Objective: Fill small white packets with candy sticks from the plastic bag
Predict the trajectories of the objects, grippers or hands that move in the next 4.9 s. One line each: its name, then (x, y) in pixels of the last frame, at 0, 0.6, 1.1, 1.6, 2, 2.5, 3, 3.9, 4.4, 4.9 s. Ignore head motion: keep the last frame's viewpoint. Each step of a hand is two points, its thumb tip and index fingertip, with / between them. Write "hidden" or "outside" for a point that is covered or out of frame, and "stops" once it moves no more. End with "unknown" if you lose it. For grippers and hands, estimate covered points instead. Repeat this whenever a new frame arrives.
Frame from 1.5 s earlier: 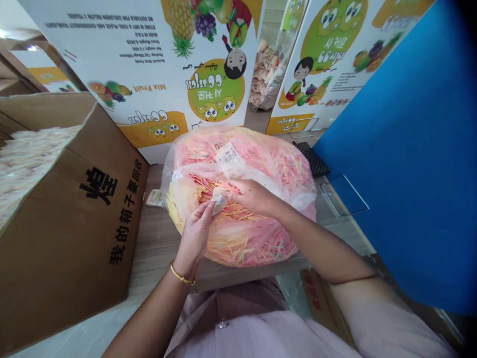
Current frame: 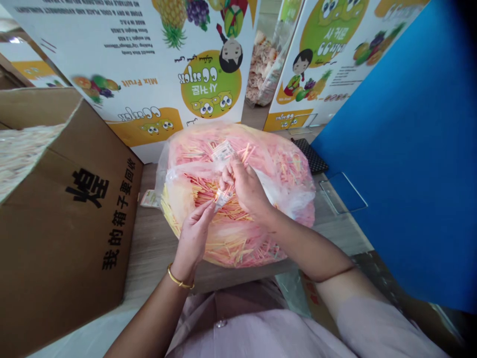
small white packet: (221, 199) (221, 198) (220, 198) (220, 199) (212, 199) (210, 200) (216, 195) (226, 159) stops
small white packet: hidden hidden hidden hidden hidden (258, 199) (258, 199) (258, 199) (265, 194) (182, 210)
bunch of candy sticks: (233, 172) (231, 173) (226, 176) (222, 185) (212, 199) (210, 205) (216, 200) hidden hidden hidden
left hand: (215, 204)/(220, 200) (216, 204)/(220, 200) (215, 200)/(219, 198) (223, 202)/(223, 194) (218, 206)/(216, 195) (216, 213)/(214, 198) (220, 211)/(223, 204) (218, 212)/(219, 205) (217, 210)/(219, 204) (181, 209)/(181, 197)
right hand: (233, 148)/(231, 178) (224, 157)/(219, 181) (213, 161)/(209, 183) (210, 173)/(207, 185) (221, 178)/(218, 179) (226, 173)/(227, 174) (213, 199)/(208, 197) (256, 172)/(259, 179) (273, 184)/(268, 184) (234, 194)/(229, 198)

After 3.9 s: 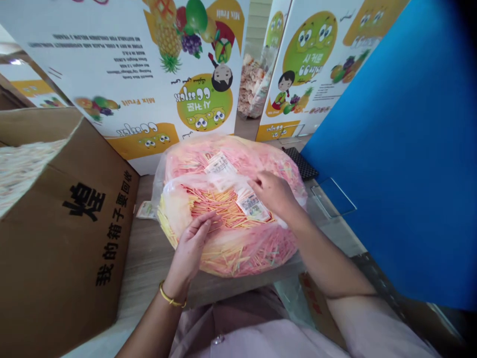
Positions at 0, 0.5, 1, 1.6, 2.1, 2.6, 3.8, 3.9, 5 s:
small white packet: (252, 204) (258, 202) (179, 220) (184, 223) (194, 210) (205, 208) (198, 206) (199, 207) (207, 205)
bunch of candy sticks: hidden hidden hidden hidden (218, 191) (229, 181) (218, 194) (218, 194) (220, 204)
left hand: (213, 220)/(215, 214) (213, 219)/(215, 213) (178, 219)/(178, 207) (180, 221)/(185, 220) (194, 213)/(197, 209) (203, 210)/(208, 209) (197, 208)/(200, 206) (197, 208)/(199, 205) (207, 210)/(208, 212)
right hand: (249, 181)/(253, 187) (266, 192)/(261, 192) (229, 202)/(225, 207) (215, 205)/(212, 202) (217, 196)/(208, 193) (223, 184)/(220, 186) (216, 197)/(210, 193) (216, 195)/(212, 195) (213, 206)/(210, 193)

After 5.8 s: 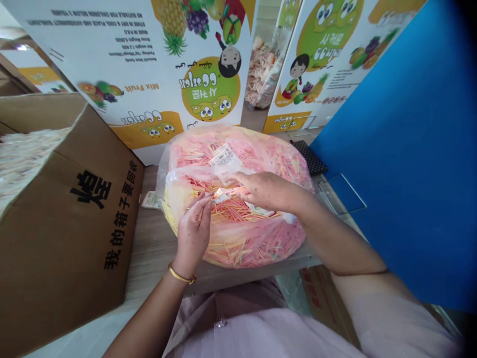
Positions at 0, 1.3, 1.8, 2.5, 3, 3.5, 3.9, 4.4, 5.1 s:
small white packet: (221, 196) (222, 198) (224, 201) (219, 200) (219, 189) (223, 159) stops
small white packet: hidden hidden hidden hidden hidden (257, 197) (257, 197) (260, 196) (215, 211)
bunch of candy sticks: (230, 191) (232, 179) (223, 201) (220, 204) hidden hidden hidden hidden hidden
left hand: (215, 205)/(216, 197) (217, 202)/(221, 201) (217, 199)/(221, 196) (227, 208)/(225, 199) (222, 206)/(221, 197) (219, 208)/(221, 203) (219, 208)/(220, 202) (223, 209)/(218, 194) (204, 208)/(201, 203)
right hand: (241, 193)/(227, 183) (222, 162)/(214, 180) (217, 172)/(205, 176) (217, 187)/(203, 185) (219, 190)/(216, 189) (227, 163)/(227, 161) (260, 194)/(267, 193) (268, 185)/(260, 185) (226, 210)/(225, 208)

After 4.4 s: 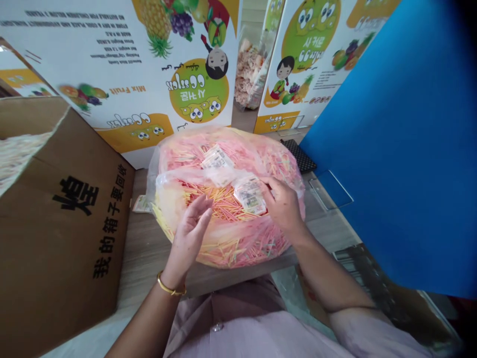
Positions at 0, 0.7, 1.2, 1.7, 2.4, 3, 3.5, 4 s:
small white packet: (250, 195) (207, 213) (198, 209) (210, 212) (205, 200) (212, 199) stops
bunch of candy sticks: hidden hidden (215, 184) (220, 189) (230, 179) (237, 169) (223, 180) (215, 190)
left hand: (214, 210)/(208, 196) (195, 210)/(191, 205) (191, 207)/(187, 205) (207, 208)/(204, 204) (206, 204)/(208, 205) (208, 207)/(214, 205) stops
right hand: (258, 185)/(251, 184) (218, 211)/(217, 209) (218, 192)/(214, 185) (208, 198)/(210, 196) (221, 186)/(224, 173) (229, 159)/(232, 179) (218, 162)/(217, 186) (212, 174)/(203, 191)

